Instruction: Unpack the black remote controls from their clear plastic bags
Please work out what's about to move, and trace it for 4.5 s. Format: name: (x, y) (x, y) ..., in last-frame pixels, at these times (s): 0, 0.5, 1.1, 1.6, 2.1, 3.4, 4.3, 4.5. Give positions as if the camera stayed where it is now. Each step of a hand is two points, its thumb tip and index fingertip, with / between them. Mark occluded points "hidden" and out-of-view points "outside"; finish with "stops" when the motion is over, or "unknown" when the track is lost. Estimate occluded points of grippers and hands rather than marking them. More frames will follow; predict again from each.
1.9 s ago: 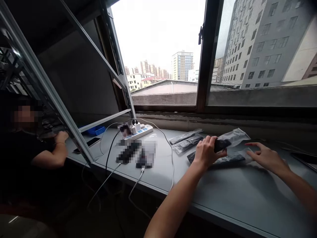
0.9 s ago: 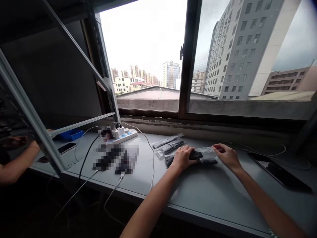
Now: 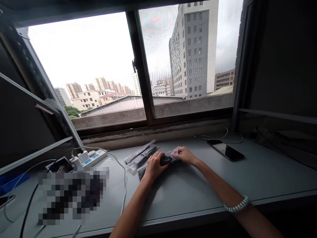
black remote control: (163, 160) (164, 160) (164, 151) (189, 144) (179, 150) (172, 154) (171, 160) (171, 160)
clear plastic bag: (169, 157) (170, 157) (163, 152) (162, 155) (174, 163) (170, 160) (173, 151) (184, 150)
left hand: (168, 163)/(165, 156) (168, 162)/(167, 154) (158, 159)/(158, 150) (156, 156)/(154, 153) (165, 159)/(165, 157) (164, 159)/(167, 155) (154, 160)/(150, 152) (154, 160)/(153, 153)
right hand: (172, 155)/(173, 157) (171, 156)/(172, 157) (177, 143)/(176, 144) (198, 137)/(196, 140) (185, 145)/(186, 145) (171, 156)/(171, 151) (187, 147)/(186, 146) (192, 146)/(191, 144)

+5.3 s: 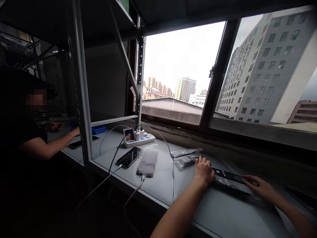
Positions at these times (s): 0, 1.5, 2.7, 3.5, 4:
clear plastic bag: (239, 173) (245, 174) stops
black remote control: (188, 161) (188, 161) (217, 153) (218, 163) (216, 162)
clear plastic bag: (186, 162) (186, 162) (221, 151) (225, 163) (223, 165)
left hand: (212, 170)/(211, 166) (193, 157)/(184, 152) (215, 163)/(210, 152) (210, 168)/(208, 160) (209, 167)/(208, 158)
right hand: (243, 181)/(240, 178) (247, 180)/(239, 175) (250, 179)/(247, 179) (247, 174)/(243, 168) (245, 169)/(240, 168)

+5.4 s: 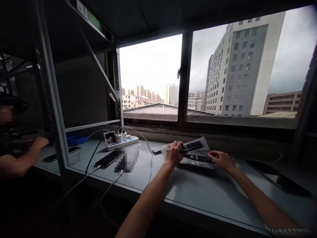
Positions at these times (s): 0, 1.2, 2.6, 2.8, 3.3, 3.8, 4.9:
black remote control: (188, 147) (193, 154) (195, 156) stops
clear plastic bag: (191, 146) (195, 152) (196, 155) stops
left hand: (186, 153)/(182, 146) (189, 160)/(186, 152) (191, 162)/(188, 155) stops

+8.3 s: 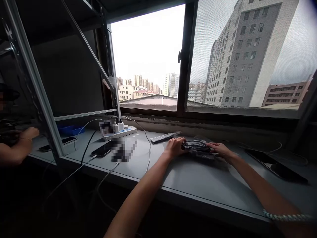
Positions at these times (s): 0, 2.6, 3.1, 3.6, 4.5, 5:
black remote control: (194, 146) (199, 149) (199, 149) (194, 147) (189, 138) (193, 141)
clear plastic bag: (196, 145) (201, 147) (200, 147) (197, 145) (192, 135) (194, 140)
left hand: (188, 151)/(186, 143) (194, 157)/(188, 149) (192, 155)/(189, 149) (191, 153)/(186, 145) (185, 143)/(183, 138) (184, 145)/(184, 137)

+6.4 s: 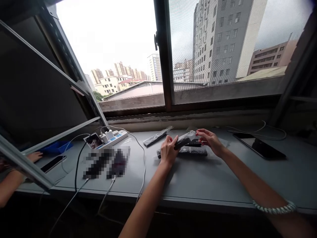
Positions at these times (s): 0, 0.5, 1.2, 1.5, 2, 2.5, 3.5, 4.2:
black remote control: (183, 141) (184, 144) (185, 145) (187, 146) (186, 140) (200, 129) (181, 152) (189, 161)
clear plastic bag: (186, 139) (186, 142) (187, 144) (189, 145) (184, 139) (173, 136) (181, 138) (193, 148)
left hand: (177, 147)/(178, 136) (183, 148)/(179, 139) (183, 150)/(182, 140) (186, 152)/(184, 140) (178, 148)/(177, 137) (169, 137)/(168, 133) (176, 141)/(174, 137) (186, 155)/(182, 140)
right hand: (197, 133)/(196, 133) (194, 136)/(191, 140) (195, 143)/(192, 142) (195, 142)/(192, 144) (200, 135)/(198, 136) (219, 119)/(212, 125) (182, 160)/(181, 154) (193, 164)/(190, 158)

